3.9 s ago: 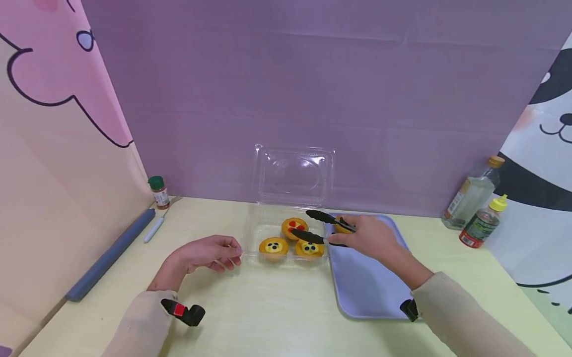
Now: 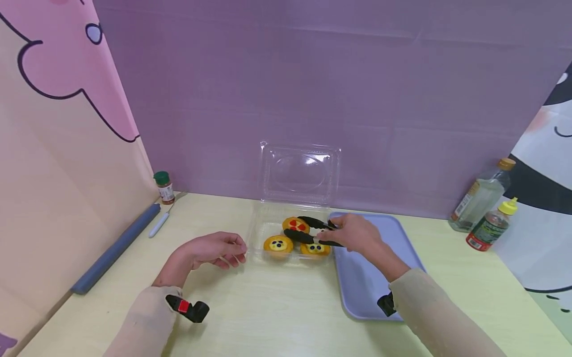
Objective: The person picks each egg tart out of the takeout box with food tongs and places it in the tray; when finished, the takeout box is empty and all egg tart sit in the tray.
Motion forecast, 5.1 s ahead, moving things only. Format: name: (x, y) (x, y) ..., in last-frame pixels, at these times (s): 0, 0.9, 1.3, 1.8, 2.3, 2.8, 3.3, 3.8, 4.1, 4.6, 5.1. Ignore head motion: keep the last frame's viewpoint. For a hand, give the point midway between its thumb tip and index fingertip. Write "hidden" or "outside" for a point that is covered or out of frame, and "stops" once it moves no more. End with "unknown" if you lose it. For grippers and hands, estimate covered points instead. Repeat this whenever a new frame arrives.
black and steel food tongs: (320, 233) (337, 228) (356, 229) (396, 232) (414, 240) (413, 237) (409, 236) stops
egg tart with red topping: (296, 227) (311, 219) (328, 217) (367, 219) (387, 226) (387, 226) (384, 227) stops
right hand: (315, 227) (332, 225) (353, 225) (393, 228) (408, 233) (405, 233) (402, 233) stops

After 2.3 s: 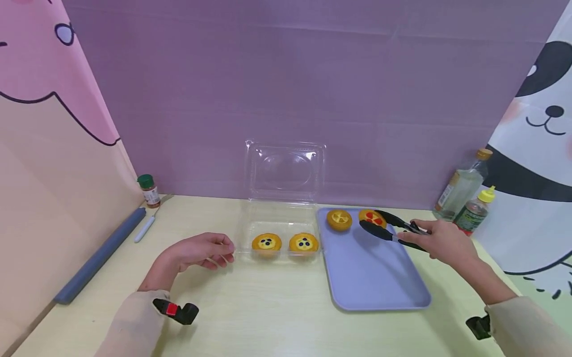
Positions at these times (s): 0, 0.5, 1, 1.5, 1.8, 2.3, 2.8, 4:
black and steel food tongs: (399, 232) (398, 230) (394, 229) (392, 230) (391, 231) (391, 230) (392, 229) (334, 228)
right hand: (393, 226) (391, 226) (388, 226) (384, 226) (384, 226) (385, 226) (387, 225) (328, 224)

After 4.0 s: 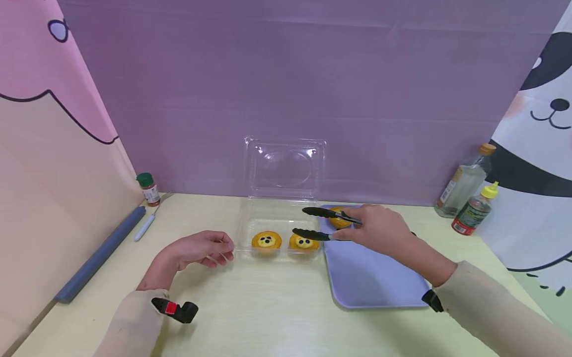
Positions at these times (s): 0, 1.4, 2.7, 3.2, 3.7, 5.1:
black and steel food tongs: (334, 226) (291, 228) (292, 235) (298, 228) (329, 225) (380, 252)
egg tart with dark berries: (266, 241) (267, 235) (266, 233) (272, 224) (298, 216) (349, 244)
right hand: (328, 222) (287, 222) (285, 230) (294, 224) (324, 223) (373, 248)

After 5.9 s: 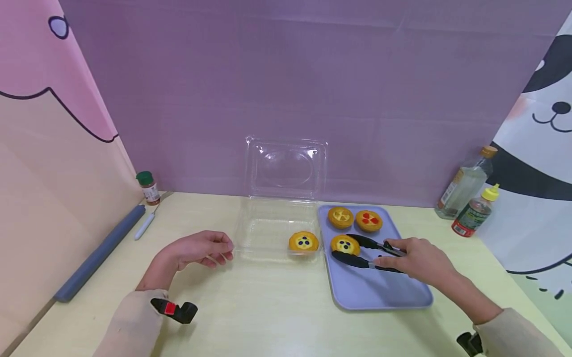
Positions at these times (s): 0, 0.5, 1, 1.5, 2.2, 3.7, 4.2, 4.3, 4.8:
black and steel food tongs: (375, 256) (382, 244) (364, 229) (333, 235) (326, 236) (318, 239) (313, 229) (314, 229) (319, 235)
egg tart with dark berries: (304, 242) (304, 242) (304, 242) (304, 242) (304, 242) (302, 239) (296, 233) stops
right hand: (369, 249) (379, 239) (360, 222) (328, 228) (320, 230) (317, 239) (308, 227) (310, 227) (314, 231)

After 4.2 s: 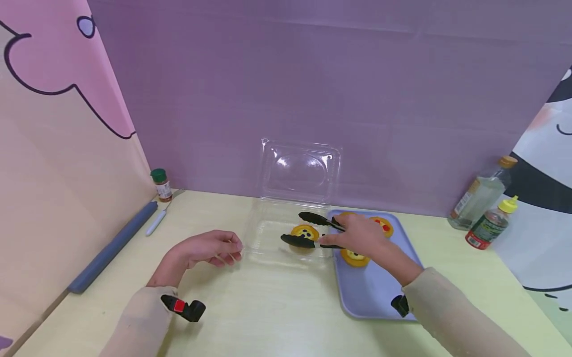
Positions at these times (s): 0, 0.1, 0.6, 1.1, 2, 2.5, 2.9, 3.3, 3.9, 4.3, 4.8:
black and steel food tongs: (322, 233) (323, 233) (328, 239) (326, 237) (383, 233) (421, 254) (421, 264) stops
egg tart with dark berries: (305, 236) (304, 235) (304, 235) (303, 233) (353, 220) (389, 239) (390, 250) (388, 253) stops
right hand: (317, 231) (319, 231) (323, 235) (322, 232) (381, 227) (415, 249) (415, 259) (413, 262) (412, 262) (411, 262) (416, 259)

